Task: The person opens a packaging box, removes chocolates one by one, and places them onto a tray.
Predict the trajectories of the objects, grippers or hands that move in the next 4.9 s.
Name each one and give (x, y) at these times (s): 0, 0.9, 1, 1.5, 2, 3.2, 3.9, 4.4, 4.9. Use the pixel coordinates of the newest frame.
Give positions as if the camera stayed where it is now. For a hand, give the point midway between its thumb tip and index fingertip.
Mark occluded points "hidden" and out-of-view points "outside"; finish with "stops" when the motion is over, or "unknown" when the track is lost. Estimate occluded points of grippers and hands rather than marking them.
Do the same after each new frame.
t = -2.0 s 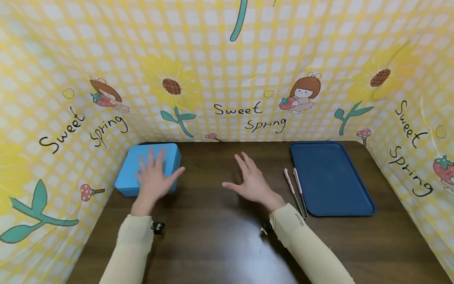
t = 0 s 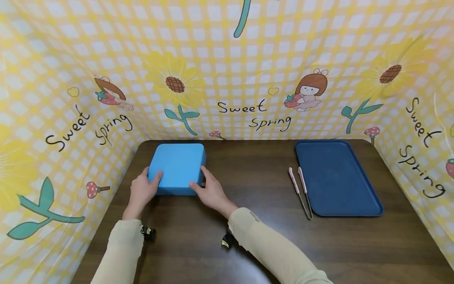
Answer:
light blue square lid: (177, 166) (204, 169) (207, 169) (225, 171) (241, 173) (253, 177) stops
blue square chocolate box: (175, 192) (204, 194) (209, 194) (225, 195) (241, 198) (250, 203) (251, 206) stops
left hand: (148, 168) (176, 172) (179, 173) (198, 174) (212, 176) (222, 180) stops
right hand: (190, 172) (217, 176) (220, 176) (238, 176) (256, 178) (269, 181) (271, 180) (272, 177) (272, 176)

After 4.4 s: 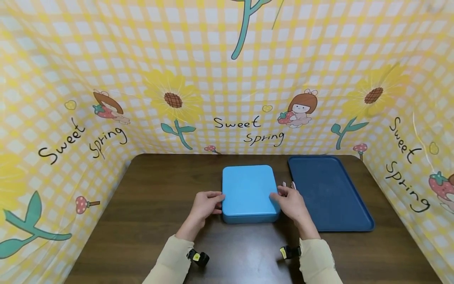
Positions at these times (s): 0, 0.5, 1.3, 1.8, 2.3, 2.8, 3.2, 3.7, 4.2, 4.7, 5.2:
light blue square lid: (250, 190) (250, 191) (250, 191) (250, 191) (251, 189) (251, 188) (249, 187) (246, 181) (246, 172) (246, 171) (247, 176)
left hand: (217, 194) (217, 194) (217, 195) (217, 195) (218, 194) (214, 190) (212, 183) (209, 176) stops
right hand: (266, 190) (267, 189) (269, 191) (268, 190) (269, 190) (269, 186) (267, 184) (269, 178) (268, 173) stops

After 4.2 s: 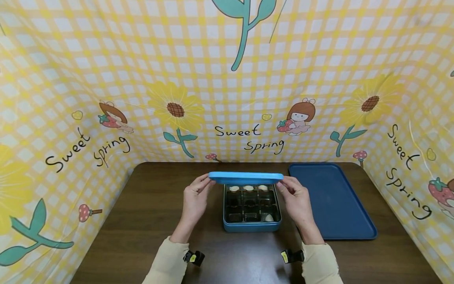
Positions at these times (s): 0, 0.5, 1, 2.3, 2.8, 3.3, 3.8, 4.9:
light blue square lid: (246, 178) (246, 177) (247, 182) (244, 188) (222, 188) (197, 189) (184, 194) (186, 205)
left hand: (207, 178) (207, 178) (209, 180) (208, 184) (188, 186) (162, 189) (149, 195) (154, 205)
right hand: (268, 179) (269, 177) (270, 181) (266, 187) (243, 187) (216, 188) (202, 194) (195, 209)

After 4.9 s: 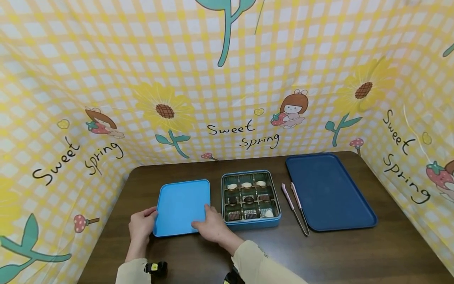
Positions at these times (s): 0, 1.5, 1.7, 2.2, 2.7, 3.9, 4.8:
pink-tipped metal tongs: (296, 208) (296, 208) (296, 208) (296, 208) (296, 208) (278, 202) (277, 183)
left hand: (151, 209) (167, 190) (179, 187) (208, 188) (214, 191) (212, 194) (211, 194)
right hand: (192, 211) (213, 183) (232, 175) (274, 176) (281, 189) (277, 210) (279, 187)

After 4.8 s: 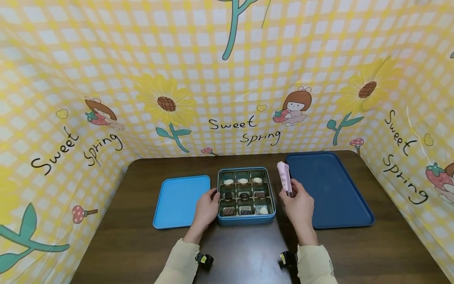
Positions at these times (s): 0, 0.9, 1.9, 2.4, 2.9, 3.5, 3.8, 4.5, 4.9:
pink-tipped metal tongs: (287, 181) (271, 177) (238, 176) (230, 181) (223, 181) stops
right hand: (279, 184) (264, 177) (237, 175) (233, 180) (227, 176) (224, 176) (223, 174) (224, 178) (226, 174)

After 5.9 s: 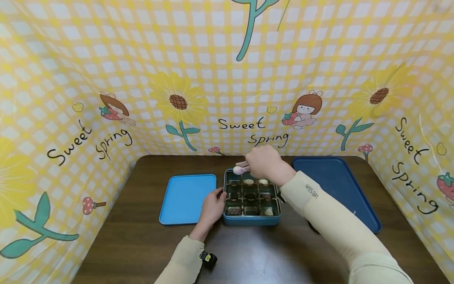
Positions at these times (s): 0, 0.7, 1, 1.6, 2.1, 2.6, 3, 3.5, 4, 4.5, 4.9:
pink-tipped metal tongs: (245, 167) (280, 159) (296, 160) (309, 168) (309, 172) (310, 175) (311, 172) (306, 159) (288, 155) (264, 166) (258, 174)
white oval chocolate: (238, 170) (271, 160) (287, 161) (302, 169) (303, 174) (305, 177) (305, 178) (305, 178) (305, 178) hidden hidden
right hand: (245, 167) (280, 160) (295, 161) (307, 168) (307, 171) (308, 174) (311, 171) (306, 162) (288, 158) (264, 168) (256, 175)

